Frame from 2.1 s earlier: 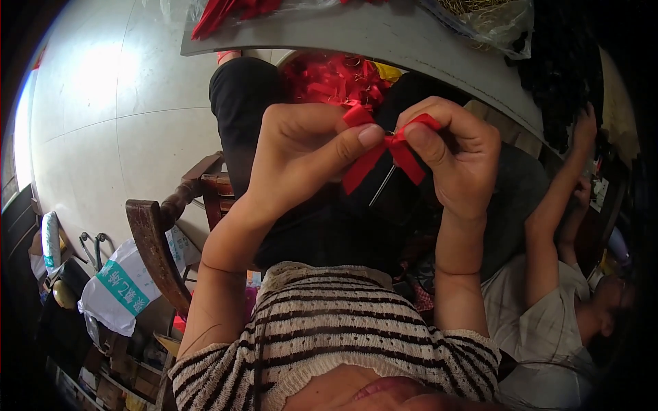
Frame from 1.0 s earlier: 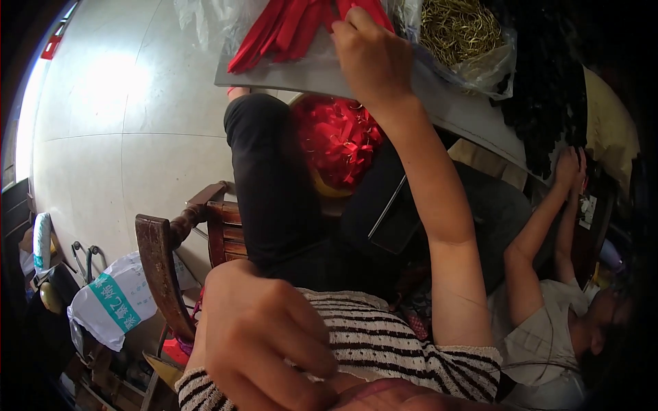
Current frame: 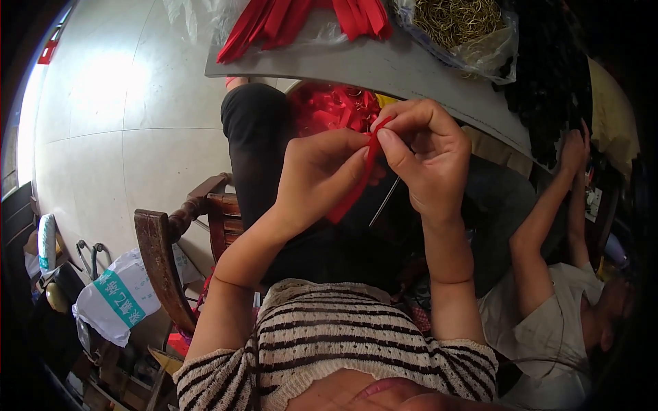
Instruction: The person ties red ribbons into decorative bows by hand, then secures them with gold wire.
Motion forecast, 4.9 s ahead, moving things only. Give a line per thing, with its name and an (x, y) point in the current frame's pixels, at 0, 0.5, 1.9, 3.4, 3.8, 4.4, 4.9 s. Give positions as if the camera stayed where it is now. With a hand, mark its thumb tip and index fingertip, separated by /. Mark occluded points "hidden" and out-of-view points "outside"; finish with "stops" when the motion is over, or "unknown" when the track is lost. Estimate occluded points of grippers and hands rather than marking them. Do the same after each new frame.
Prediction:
red ribbon: (370, 154) (380, 160) (369, 171) (366, 176) (373, 138) (362, 138) (385, 154)
gold wire ring: hidden hidden hidden hidden (490, 26) (417, 126) (406, 143)
left hand: (366, 147)/(376, 148) (370, 156)/(385, 135) (368, 179)/(369, 166) (359, 177)/(358, 171) (376, 144)/(377, 133) (364, 127)/(378, 120) (385, 147)/(388, 140)
right hand: (382, 134)/(389, 129) (410, 117)/(418, 113) (379, 178)/(378, 164) (442, 36)/(445, 36) (496, 32)/(486, 26) (437, 146)/(431, 143) (416, 138)/(411, 133)

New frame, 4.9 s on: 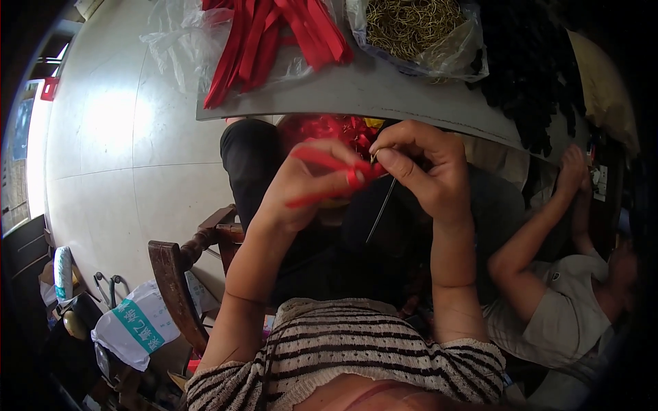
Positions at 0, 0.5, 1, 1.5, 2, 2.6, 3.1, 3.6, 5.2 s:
red ribbon: (358, 173) (356, 162) (365, 186) (377, 164) (370, 164) (373, 182) (370, 176) (371, 172) (371, 185)
gold wire ring: (373, 159) (355, 149) (373, 178) (389, 149) (359, 154) hidden hidden hidden hidden
left hand: (356, 166)/(359, 159) (351, 165)/(349, 154) (366, 192)/(362, 169) (350, 177)/(347, 164) (361, 188)/(364, 172) (354, 182)/(356, 180) (350, 173)/(351, 174) (356, 185)/(354, 171) (361, 177)/(352, 188)
right hand: (382, 153)/(377, 149) (376, 178)/(374, 168) (372, 190)/(382, 186) (390, 169)/(395, 160) (390, 165)/(374, 152) (381, 170)/(383, 170) (378, 166)/(382, 164) (375, 167)/(377, 164) (376, 175)/(388, 168)

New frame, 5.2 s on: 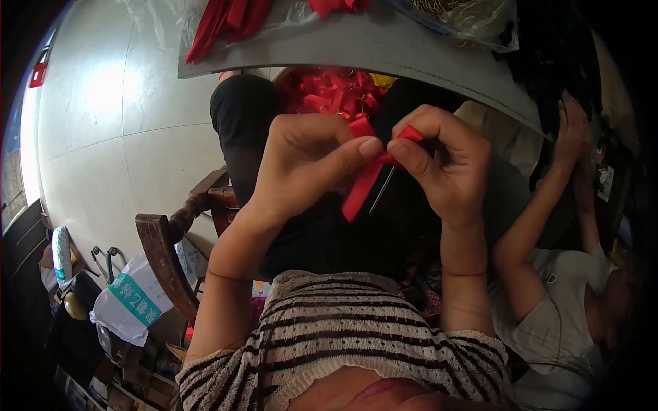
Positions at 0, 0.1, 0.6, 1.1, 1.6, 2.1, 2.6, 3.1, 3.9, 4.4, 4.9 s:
red ribbon: hidden hidden hidden hidden hidden hidden hidden hidden hidden outside (289, 67)
left hand: (373, 146)/(360, 159) (370, 162)/(351, 177) (318, 348)/(364, 327) (286, 397)/(339, 385) (272, 392)/(323, 384) (264, 387)/(326, 376) (258, 385)/(312, 383) (242, 375)/(290, 384) (235, 375)/(271, 394) (277, 319)/(309, 324) (291, 92)/(319, 91)
right hand: (392, 145)/(406, 138) (394, 155)/(405, 155) (364, 124)/(371, 115) (298, 58)/(301, 53) (290, 5)/outside (338, 3)/outside (282, 3)/outside (329, 18)/(313, 7) (288, 11)/(290, 10) (309, 28)/(304, 21) (325, 129)/(325, 123)

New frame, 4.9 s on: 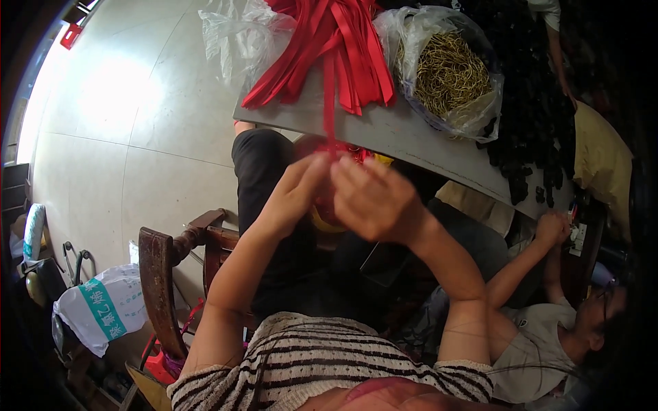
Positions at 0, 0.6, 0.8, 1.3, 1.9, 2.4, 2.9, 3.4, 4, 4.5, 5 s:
red ribbon: (331, 139) (374, 214) (375, 221) (371, 205) (369, 211) (369, 226) (370, 228) (367, 251) (360, 224) (367, 229) (364, 238)
left hand: (327, 159)/(345, 162) (371, 201)/(384, 214) (378, 212)/(388, 224) (358, 213)/(371, 192) (356, 212)/(358, 178) (357, 227)/(360, 218) (363, 238)/(364, 228) (355, 228)/(358, 222) (361, 236)/(367, 211) (364, 232)/(370, 219) (357, 238)/(361, 232)
right hand: (348, 192)/(350, 188) (389, 187)/(397, 182) (396, 184)/(403, 178) (411, 183)/(426, 178) (375, 222)/(379, 217) (373, 232)/(377, 217) (381, 238)/(381, 224) (383, 238)/(387, 229) (375, 231)/(379, 207) (381, 238)/(387, 231) (430, 91)/(435, 86)

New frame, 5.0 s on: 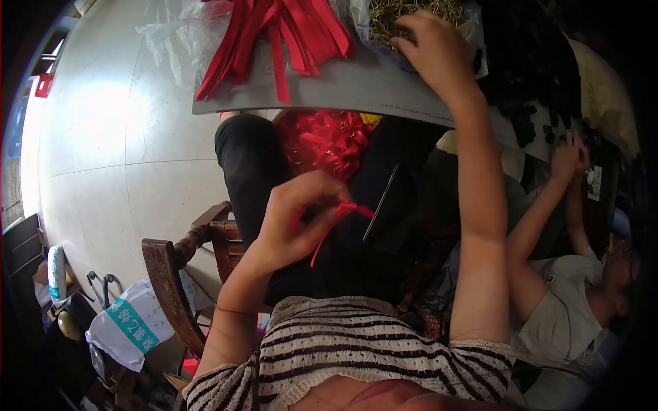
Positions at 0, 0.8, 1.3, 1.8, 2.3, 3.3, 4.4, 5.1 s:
red ribbon: (347, 209) (346, 178) (357, 186) (365, 208) (314, 204) (340, 195) (351, 204) (361, 192)
gold wire ring: hidden (379, 127) (381, 152) (379, 183) (345, 206) hidden (350, 183) (357, 184)
left hand: (340, 210)/(341, 203) (354, 186)/(356, 178) (363, 188)/(367, 174) (368, 210)/(367, 196) (311, 202)/(319, 192) (340, 198)/(337, 188) (350, 210)/(337, 191) (351, 204)/(351, 187)
right hand: (396, 33)/(401, 27) (392, 134)/(389, 118) (391, 161)/(391, 144) (376, 191)/(374, 180) (359, 219)/(358, 213) (360, 199)/(357, 186) (355, 208)/(362, 200) (371, 194)/(365, 181)

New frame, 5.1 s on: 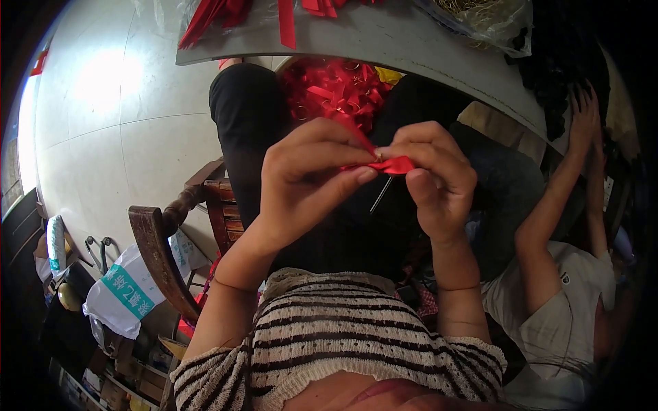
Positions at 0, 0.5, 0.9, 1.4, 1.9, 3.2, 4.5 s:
red ribbon: (382, 165) (377, 156) (386, 158) (382, 154) (381, 157) (370, 147) (380, 171)
gold wire ring: (378, 155) (371, 135) (368, 144) hidden hidden hidden hidden
left hand: (367, 177)/(370, 158) (362, 171)/(367, 164) (375, 168)/(367, 155) (373, 172)/(370, 160) (368, 167)/(360, 153) (374, 156)/(373, 140) (369, 166)/(354, 179)
right hand: (395, 170)/(388, 152) (399, 155)/(376, 127) (381, 164)/(394, 154) (385, 153)/(397, 148) (386, 147)/(385, 157) (379, 158)/(382, 146) (389, 164)/(396, 167)

